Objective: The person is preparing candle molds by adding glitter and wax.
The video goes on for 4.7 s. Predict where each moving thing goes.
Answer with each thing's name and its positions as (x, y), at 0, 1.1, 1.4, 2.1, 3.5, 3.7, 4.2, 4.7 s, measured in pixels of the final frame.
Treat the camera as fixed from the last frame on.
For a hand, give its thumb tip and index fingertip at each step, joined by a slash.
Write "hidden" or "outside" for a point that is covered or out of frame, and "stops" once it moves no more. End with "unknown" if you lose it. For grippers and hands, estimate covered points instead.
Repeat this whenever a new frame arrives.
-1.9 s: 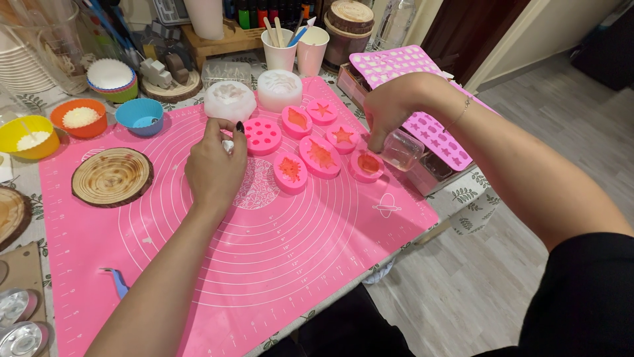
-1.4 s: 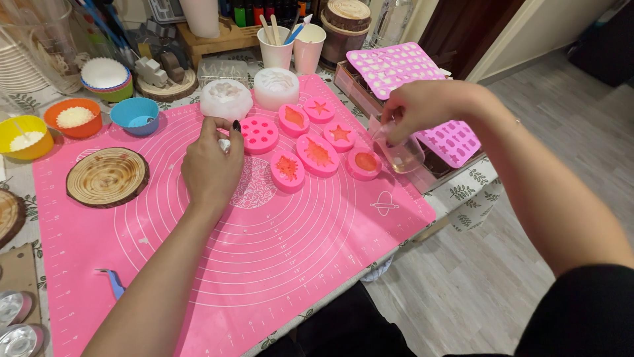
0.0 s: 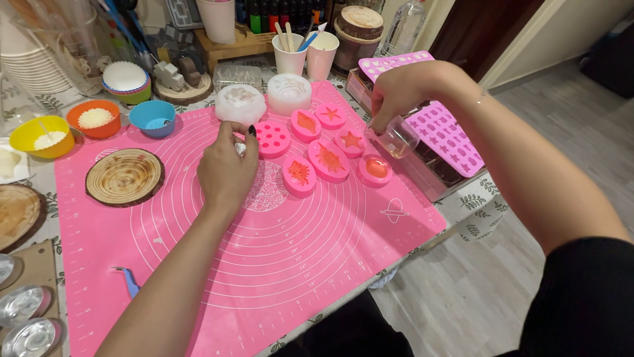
small clear beaker: (395, 138) (381, 131) (382, 133) (405, 134) (409, 162) (409, 161) (412, 161) (401, 129)
right hand: (381, 134)/(384, 125) (362, 135)/(383, 120) (365, 133)/(383, 116) (398, 122)/(395, 109) (387, 160)/(407, 142) (385, 161)/(405, 150) (402, 155)/(398, 147) (399, 118)/(394, 100)

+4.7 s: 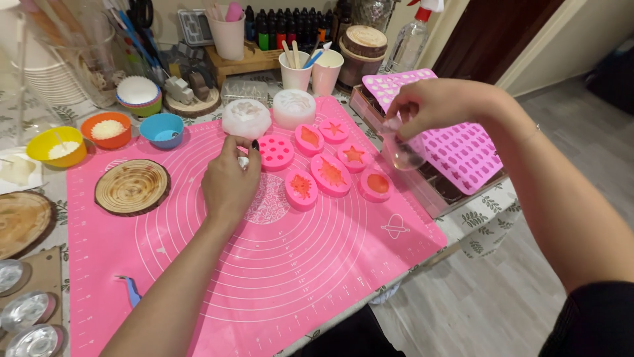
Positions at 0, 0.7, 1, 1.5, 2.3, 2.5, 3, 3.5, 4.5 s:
small clear beaker: (402, 147) (326, 123) (327, 122) (339, 119) (333, 121) (318, 123) (288, 132) (285, 138) (283, 140)
crumpled white tissue: (243, 162) (227, 158) (230, 158) (229, 158) (231, 159) stops
left hand: (256, 150)/(247, 147) (236, 141)/(230, 146) (238, 142)/(233, 149) stops
right hand: (400, 137)/(395, 119) (324, 119)/(315, 91) (337, 124)/(327, 96) (353, 121)/(344, 96) (337, 126)/(329, 92) (321, 130)/(309, 94) (295, 146)/(280, 119) (294, 153)/(282, 129) (294, 152)/(284, 128)

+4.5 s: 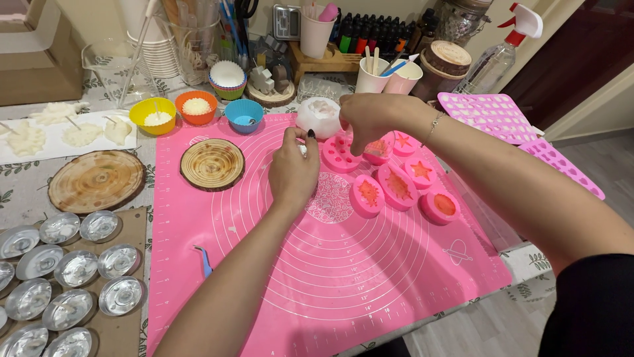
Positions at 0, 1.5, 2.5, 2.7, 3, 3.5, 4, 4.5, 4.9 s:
crumpled white tissue: (302, 150) (288, 140) stops
left hand: (313, 137)/(304, 138) (295, 128)/(291, 132) stops
right hand: (359, 154)/(351, 128) (362, 154)/(343, 131) (362, 154)/(343, 130) (362, 154)/(342, 129) (364, 149)/(346, 124) (371, 149)/(354, 128) (370, 153)/(356, 130) stops

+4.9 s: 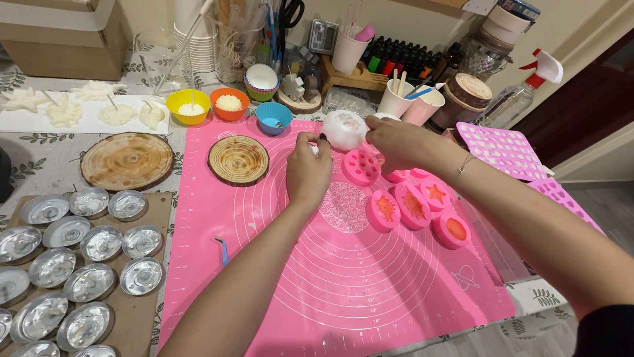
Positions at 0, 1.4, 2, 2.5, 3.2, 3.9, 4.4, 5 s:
small clear beaker: (373, 153) (383, 164) stops

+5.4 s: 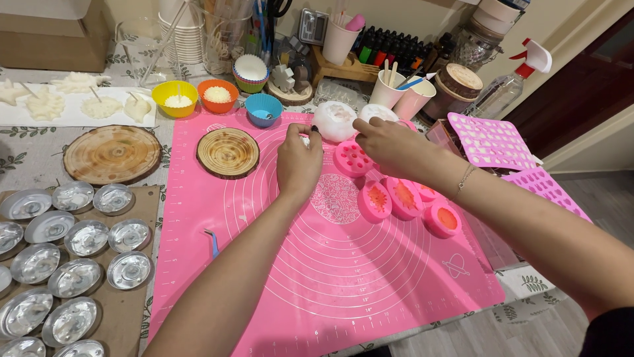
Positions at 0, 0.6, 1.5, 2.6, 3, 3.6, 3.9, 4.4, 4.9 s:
small clear beaker: (372, 159) (373, 159) (394, 126) (245, 106) (128, 98) outside stops
crumpled white tissue: (305, 141) (305, 141) (336, 130) (132, 69) (92, 188) (16, 154) (127, 165) (217, 191) (228, 219)
left hand: (316, 130)/(308, 134) (315, 130)/(309, 134) (329, 124)/(327, 110) (101, 75)/(110, 76) (66, 187)/(63, 168) outside unknown
right hand: (386, 158)/(373, 147) (383, 160)/(372, 146) (393, 147)/(391, 112) (236, 117)/(245, 78) (164, 144)/(147, 95) (36, 153)/(28, 128) (146, 167)/(145, 166) (227, 193)/(225, 191) (236, 221)/(234, 216)

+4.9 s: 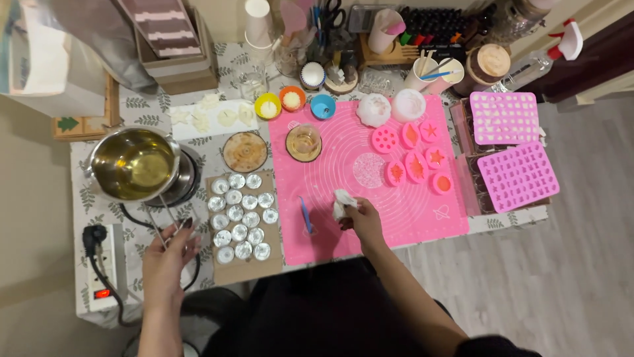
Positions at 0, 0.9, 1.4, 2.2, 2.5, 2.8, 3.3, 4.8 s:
crumpled white tissue: (343, 203) (355, 216) (396, 202) stops
steel melting pot with wire handle: (134, 165) (166, 154) (181, 154) (273, 148) (296, 146) (310, 140) (316, 137) (323, 131)
left hand: (192, 233)/(187, 229) (201, 224)/(205, 226) (206, 202)/(211, 205) (291, 206)/(294, 213) (311, 201)/(314, 210) (323, 195)/(327, 204) (329, 192)/(327, 203) (334, 186)/(326, 196)
right hand: (348, 207)/(346, 201) (362, 221)/(356, 214) (403, 206)/(397, 202) stops

